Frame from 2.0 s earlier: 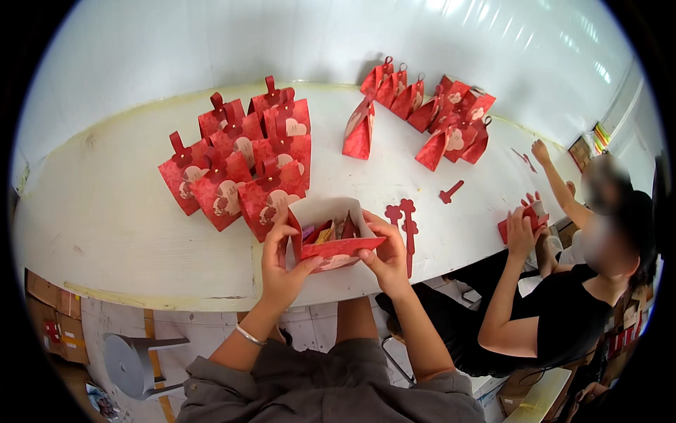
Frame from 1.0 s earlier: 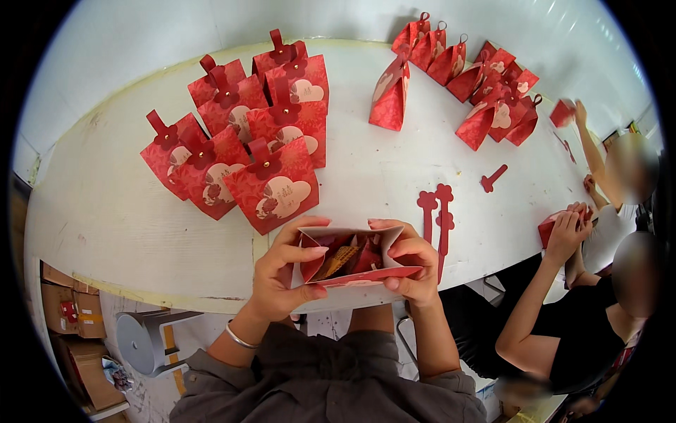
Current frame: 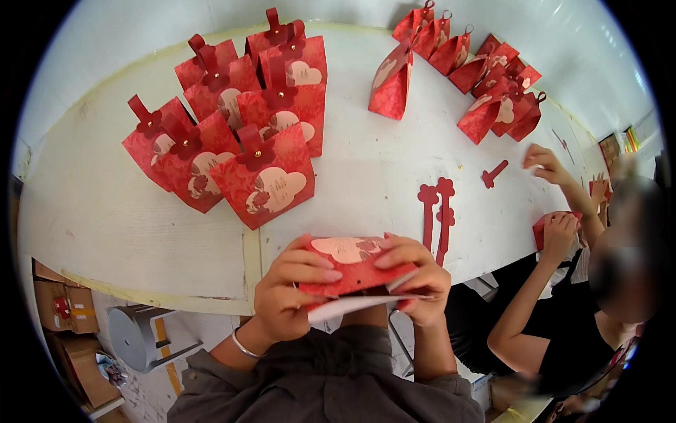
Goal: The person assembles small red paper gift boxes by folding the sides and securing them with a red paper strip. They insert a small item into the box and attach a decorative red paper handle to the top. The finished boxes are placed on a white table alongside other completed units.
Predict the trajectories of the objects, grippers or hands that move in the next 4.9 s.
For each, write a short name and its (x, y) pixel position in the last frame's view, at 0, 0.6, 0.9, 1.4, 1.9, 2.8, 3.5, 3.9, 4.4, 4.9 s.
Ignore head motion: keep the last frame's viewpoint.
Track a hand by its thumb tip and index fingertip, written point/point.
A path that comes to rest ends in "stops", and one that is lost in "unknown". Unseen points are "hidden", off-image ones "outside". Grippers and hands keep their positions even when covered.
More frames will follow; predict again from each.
red paper gift box: (354, 273) (364, 258) (358, 256) (365, 251) (360, 255) (358, 265) (357, 263) (358, 268) (352, 266) (353, 271)
left hand: (339, 302)/(319, 298) (348, 297)/(314, 261) (339, 296)/(313, 268) (342, 300)/(320, 283) (339, 292)/(317, 274) (334, 284)/(303, 267) (334, 267)/(317, 268) (327, 272)/(312, 261) (348, 274)/(338, 260) (336, 262)/(332, 259)
right hand: (391, 305)/(391, 295) (422, 262)/(409, 258) (417, 284)/(408, 245) (402, 277)/(402, 237) (399, 284)/(394, 255) (381, 271)/(383, 260) (395, 258)/(394, 259) (401, 262)/(402, 274) (379, 268)/(386, 248) (371, 259)/(370, 249)

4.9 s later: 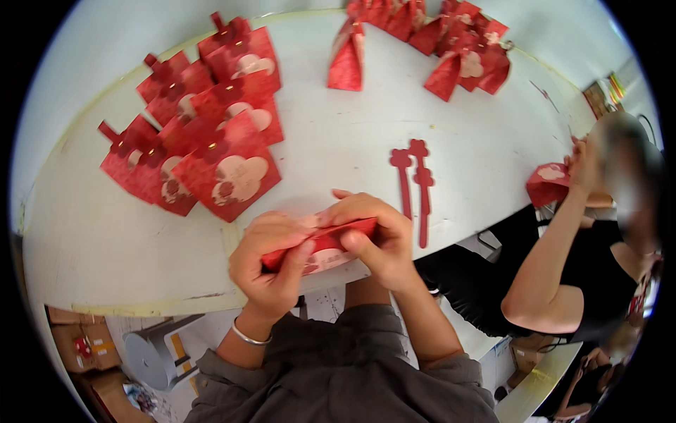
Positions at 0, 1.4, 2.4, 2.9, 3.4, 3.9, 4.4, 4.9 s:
red paper gift box: (322, 245) (317, 230) (320, 228) (318, 227) (316, 223) stops
red paper handle strip: (421, 174) (330, 231) (322, 236) (308, 286) (338, 281) (359, 275) (343, 287) (353, 280)
small brass fastener: hidden hidden hidden hidden (336, 232) (331, 232) (326, 232) (320, 232)
left hand: (304, 239)/(299, 236) (305, 226)/(301, 220) (307, 225)/(295, 221) (296, 235)/(282, 231) (312, 229)/(297, 220) (318, 234)/(296, 225) (310, 233)/(302, 227) (315, 238)/(308, 236)
right hand: (339, 231)/(336, 221) (374, 239)/(378, 238) (477, 110)/(482, 100) (428, 127)/(431, 123) (344, 250)/(343, 241) (328, 239)/(327, 233) (330, 251)/(322, 237) (330, 251)/(326, 230)

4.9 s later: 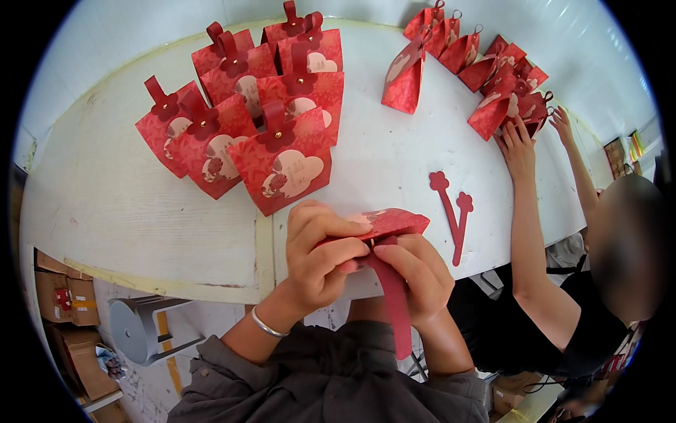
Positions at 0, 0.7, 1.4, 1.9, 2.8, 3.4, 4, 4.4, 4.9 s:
red paper gift box: (370, 231) (372, 234) (363, 238) (359, 251) (365, 263) (367, 262) (363, 260) stops
red paper handle strip: (395, 294) (400, 291) (413, 292) (425, 335) (408, 315) (425, 322) (424, 309) (424, 315) (420, 319)
left hand: (363, 248)/(360, 245) (362, 239)/(350, 237) (373, 255)/(365, 241) (384, 285)/(374, 288) (385, 322)/(383, 321) (391, 316)/(383, 322) (383, 315)/(387, 307) stops
right hand: (373, 264)/(382, 242) (379, 267)/(386, 243) (386, 251)/(383, 234) (389, 295)/(392, 276) (429, 303)/(409, 280) (427, 299)/(418, 288) (420, 292)/(408, 274) (415, 299)/(402, 284) (417, 311)/(403, 297)

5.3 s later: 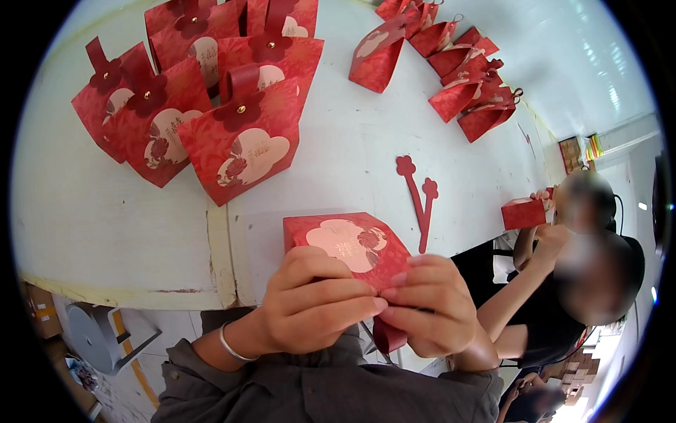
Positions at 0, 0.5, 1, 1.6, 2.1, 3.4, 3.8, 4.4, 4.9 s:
red paper gift box: (344, 254) (349, 249) (343, 248) (358, 234) (359, 232) (364, 228) (354, 230) (353, 248) (356, 248)
red paper handle strip: (390, 333) (384, 326) (383, 327) (370, 269) (369, 283) (379, 282) (378, 289) (379, 312) (376, 313)
small brass fastener: hidden hidden hidden hidden hidden (374, 244) (370, 250) (376, 273) (372, 276)
left hand: (363, 306)/(371, 303) (360, 294)/(367, 296) (360, 301)/(365, 303) (350, 250)/(361, 245) (351, 260)/(360, 257) (357, 259)/(359, 262) (353, 263)/(362, 271) (358, 293)/(367, 293) (356, 287)/(366, 289)
right hand: (395, 313)/(383, 305) (390, 306)/(384, 300) (392, 307)/(375, 280) (375, 249)/(376, 230) (386, 265)/(378, 244) (393, 246)/(379, 232) (364, 237)/(357, 241) (362, 266)/(352, 263) (364, 268)/(356, 260)

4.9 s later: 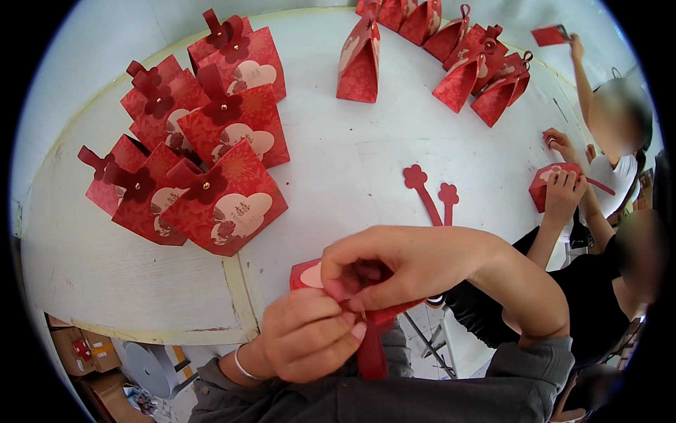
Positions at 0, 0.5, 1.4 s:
red paper handle strip: (371, 350) (368, 332) (361, 308)
left hand: (354, 324)/(357, 329) (354, 302)/(348, 312) (345, 295)/(337, 286)
right hand: (354, 308)/(346, 301) (389, 313)/(367, 300) (375, 295)/(363, 284)

